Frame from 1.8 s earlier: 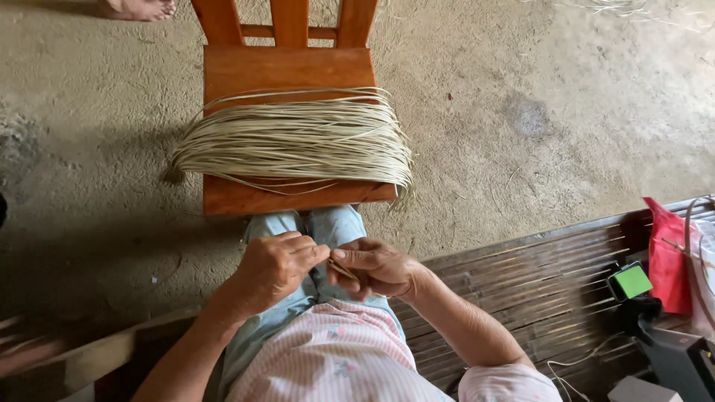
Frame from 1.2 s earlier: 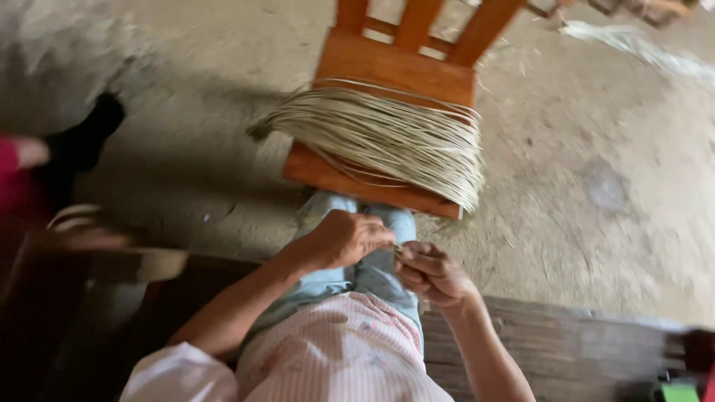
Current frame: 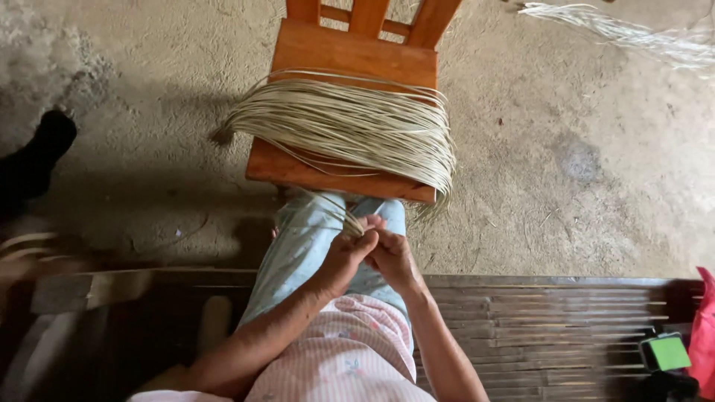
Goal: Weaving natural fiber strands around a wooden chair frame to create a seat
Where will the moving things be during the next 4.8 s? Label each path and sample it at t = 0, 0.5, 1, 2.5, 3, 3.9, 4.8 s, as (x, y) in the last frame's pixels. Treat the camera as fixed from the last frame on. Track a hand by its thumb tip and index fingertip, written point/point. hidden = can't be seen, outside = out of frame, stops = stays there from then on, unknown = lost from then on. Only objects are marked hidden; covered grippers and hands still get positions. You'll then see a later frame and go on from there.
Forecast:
small bunch of fiber strands: (355, 227) (322, 208) (277, 209) (314, 219) (316, 228) (345, 242) (320, 244)
left hand: (373, 227)/(375, 218) (198, 115)/(216, 122) unknown
right hand: (363, 235)/(362, 250) (396, 256)/(397, 265) (354, 246)/(352, 254) (331, 238)/(330, 244) (322, 236)/(326, 239) (492, 299)/(493, 303) (329, 255)/(327, 253)

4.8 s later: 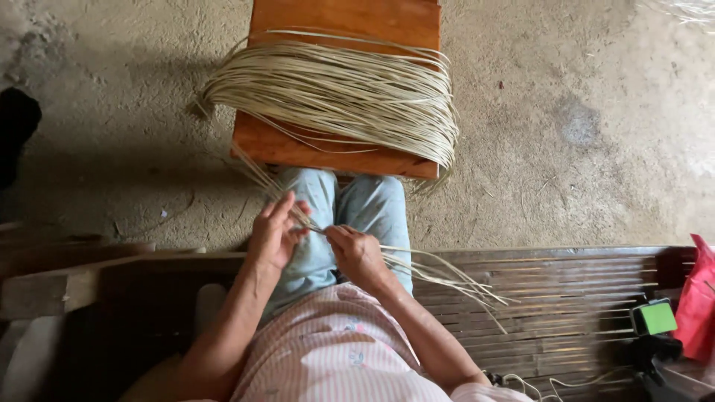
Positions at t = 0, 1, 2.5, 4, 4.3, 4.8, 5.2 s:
small bunch of fiber strands: (316, 229) (298, 213) (347, 230) (317, 223) (317, 227) (316, 228) (320, 191)
left hand: (294, 191)/(295, 196) (57, 100)/(59, 95) (336, 211)/(324, 214) (319, 202)/(317, 198) (323, 205)/(316, 197) (287, 191)/(302, 194) (73, 127)/(74, 143)
right hand: (326, 239)/(324, 237) (320, 233)/(321, 243) (485, 276)/(490, 276) (324, 222)/(319, 224) (318, 232)/(315, 233) (321, 235)/(318, 233) (416, 218)/(410, 220)

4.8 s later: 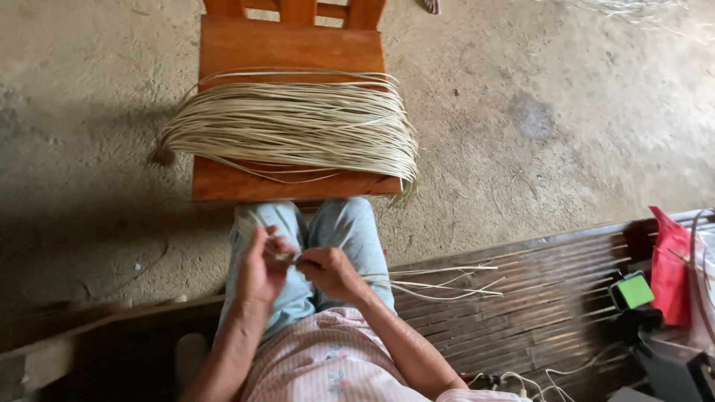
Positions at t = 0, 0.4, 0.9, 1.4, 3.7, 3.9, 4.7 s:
small bunch of fiber strands: (293, 259) (291, 222) (370, 133) (351, 128) stops
left hand: (258, 227)/(273, 228) (27, 197)/(30, 212) (224, 92)/(203, 90) (272, 186)/(248, 167) (268, 182)/(250, 165) (267, 183)/(249, 165) (289, 229)/(276, 205)
right hand: (299, 265)/(296, 264) (388, 234)/(383, 237) (399, 178)/(399, 177) (386, 176)/(389, 183) unknown

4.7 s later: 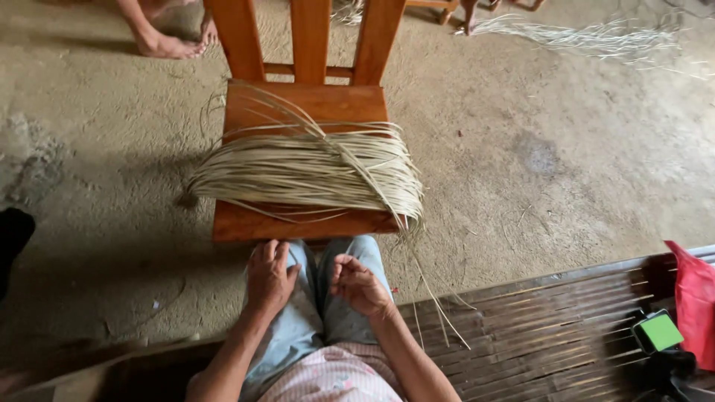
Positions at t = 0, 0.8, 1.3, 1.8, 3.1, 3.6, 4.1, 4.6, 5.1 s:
wooden chair: (306, 147) (306, 147) (306, 147) (306, 147) (309, 147) (309, 149) (308, 146) (321, 149) (319, 159)
left hand: (299, 268)/(287, 246) (276, 257)/(271, 256) (285, 252)/(278, 229) (209, 207)/(209, 231) (223, 205)/(221, 220) (231, 209)/(228, 229) (237, 243)/(218, 247) (228, 222)/(226, 235) (236, 223)/(224, 227)
right hand: (341, 281)/(335, 259) (346, 281)/(337, 256) (364, 262)/(354, 243) (381, 241)/(381, 233) (397, 210)/(396, 218) (404, 212)/(402, 223) (396, 210)/(399, 207) (400, 206)/(402, 204) (404, 213)/(402, 226)

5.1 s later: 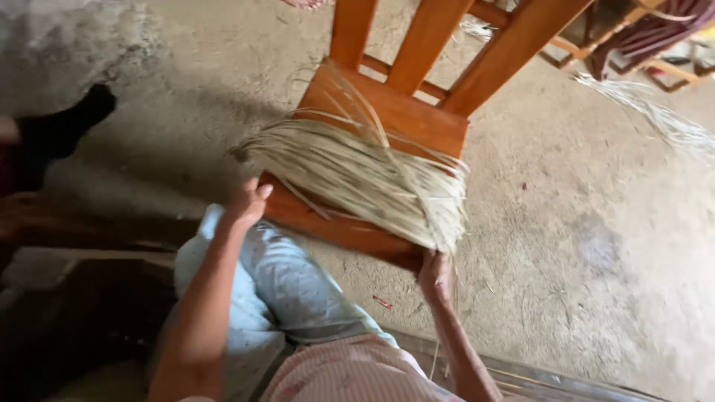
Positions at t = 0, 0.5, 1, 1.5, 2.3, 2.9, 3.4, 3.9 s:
small bunch of fiber strands: (408, 179) (408, 179) (408, 179) (411, 171) (310, 243) (332, 260) (312, 242) (235, 240)
left hand: (272, 184)/(260, 181) (268, 186)/(256, 183) (268, 187)/(259, 185) (269, 188)/(255, 188) (291, 165)/(314, 168) (300, 190)/(330, 190) (256, 141)/(270, 147) outside
right hand: (432, 247)/(424, 258) (427, 259)/(422, 270) (420, 267)/(425, 288) (383, 155)/(392, 149) (320, 235)/(307, 251) (336, 265)/(331, 277) (341, 266)/(363, 287) (304, 271)/(306, 285)

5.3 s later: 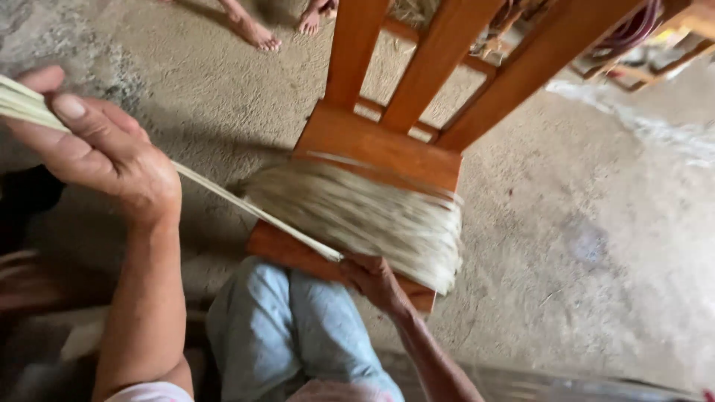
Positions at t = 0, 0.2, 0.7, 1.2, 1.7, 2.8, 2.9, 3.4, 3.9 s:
small bunch of fiber strands: (290, 231) (285, 290) (279, 318) (270, 353) (250, 367) (252, 379) (250, 360) (288, 319) (317, 365)
left hand: (58, 99)/(62, 79) (29, 185)/(49, 172) (238, 325)/(235, 323) (223, 300)/(242, 303) (160, 327)/(197, 317) outside outside (235, 333)/(233, 331) (217, 368)/(223, 373)
right hand: (343, 264)/(354, 285) (331, 308)/(332, 323) (285, 327)/(281, 338) (283, 358)/(284, 369) (269, 374)/(267, 374) (320, 365)/(319, 378) (312, 356)/(312, 368) (300, 330)/(298, 341) (357, 389)/(359, 355)

